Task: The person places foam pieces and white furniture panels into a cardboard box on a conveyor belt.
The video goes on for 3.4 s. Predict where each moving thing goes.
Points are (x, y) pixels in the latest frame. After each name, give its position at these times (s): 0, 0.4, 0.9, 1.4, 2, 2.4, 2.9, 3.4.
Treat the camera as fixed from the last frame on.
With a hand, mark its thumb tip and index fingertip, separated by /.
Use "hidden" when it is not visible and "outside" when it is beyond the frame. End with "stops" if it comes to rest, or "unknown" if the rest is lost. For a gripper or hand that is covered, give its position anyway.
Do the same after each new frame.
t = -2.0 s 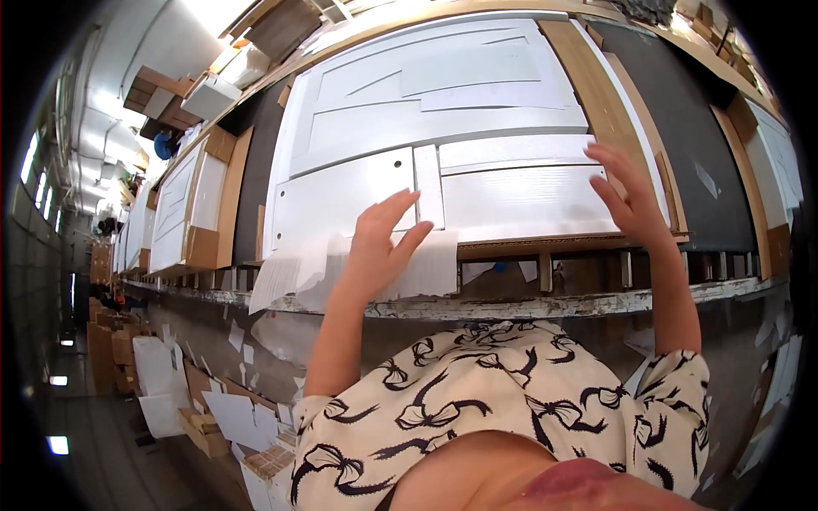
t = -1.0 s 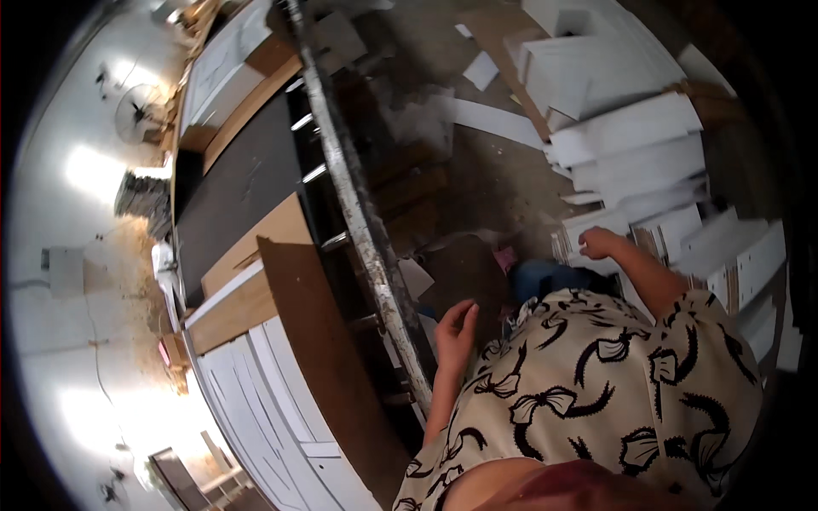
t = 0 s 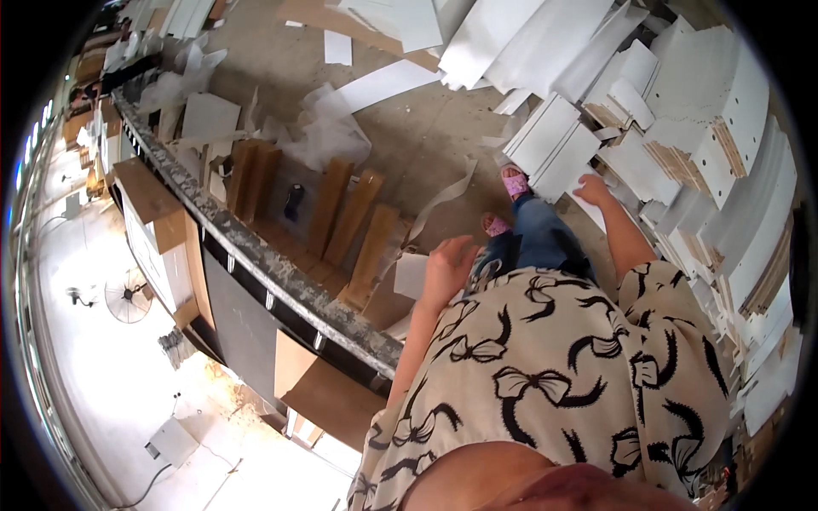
stack of thin white panels: (417, 23) (417, 23) (422, 23) (285, 50) (178, 199) (191, 308) (158, 264) (159, 154)
thin white panel: hidden hidden hidden hidden hidden (198, 241) (157, 267) (157, 267)
left hand: (471, 252)/(467, 239) (447, 243)/(444, 237) (407, 202)/(409, 203) (321, 75)/(345, 74) (185, 213)/(194, 207) (215, 312)/(221, 312) (161, 262)/(170, 266) (130, 162)/(136, 159)
right hand: (571, 191)/(577, 181) (497, 116)/(503, 109) (462, 51)/(480, 56) (404, 50)/(404, 63) (186, 159)/(185, 157) (153, 231)/(157, 231) (137, 238)/(151, 239) (146, 95)/(148, 97)

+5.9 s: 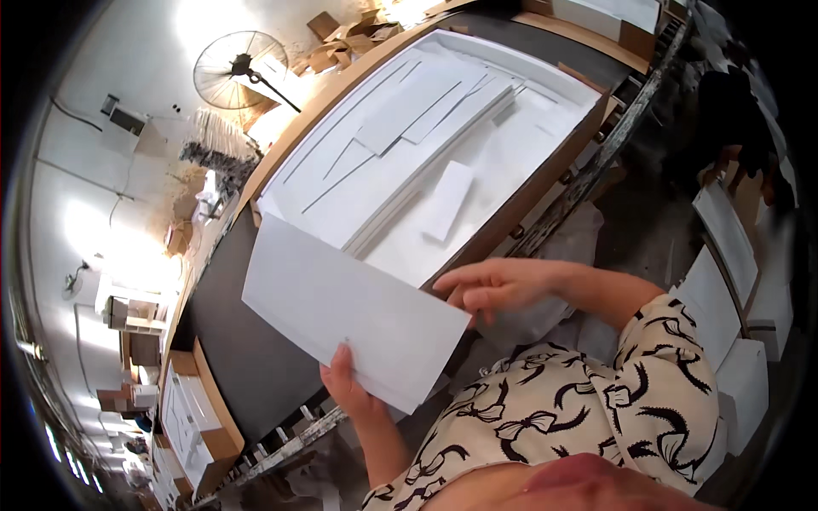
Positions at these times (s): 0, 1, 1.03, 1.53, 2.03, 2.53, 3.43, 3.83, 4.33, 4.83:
stack of thin white panels: (351, 310) (578, 52) (578, 52) (578, 52) hidden hidden hidden hidden hidden hidden
long narrow cardboard box: hidden hidden hidden hidden hidden hidden (269, 473) (269, 473) (273, 481) (276, 488)
left hand: (343, 346)/(344, 320) (501, 290)/(501, 286) (500, 296)/(501, 293) (476, 380)/(474, 372) (433, 474)/(435, 469) outside outside outside (284, 483)/(277, 484) (285, 490)/(282, 487)
right hand: (463, 293)/(439, 289) (620, 70)/(620, 78) (617, 79)/(616, 85) (503, 170)/(493, 160) (405, 448)/(393, 446) (417, 452)/(412, 448) (310, 479)/(313, 476) (295, 462)/(299, 453) (289, 438)/(294, 423) (299, 450)/(298, 438)

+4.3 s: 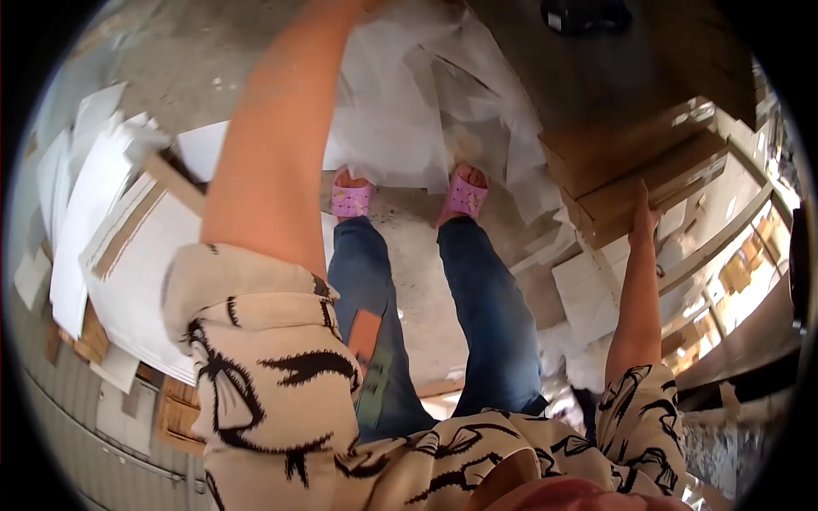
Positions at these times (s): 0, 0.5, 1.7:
long narrow cardboard box: outside (462, 11) hidden
long narrow cardboard box: (654, 187) (649, 236) hidden
left hand: outside (420, 28)/outside unknown
right hand: (645, 185)/(653, 197) (624, 237)/(638, 232) unknown

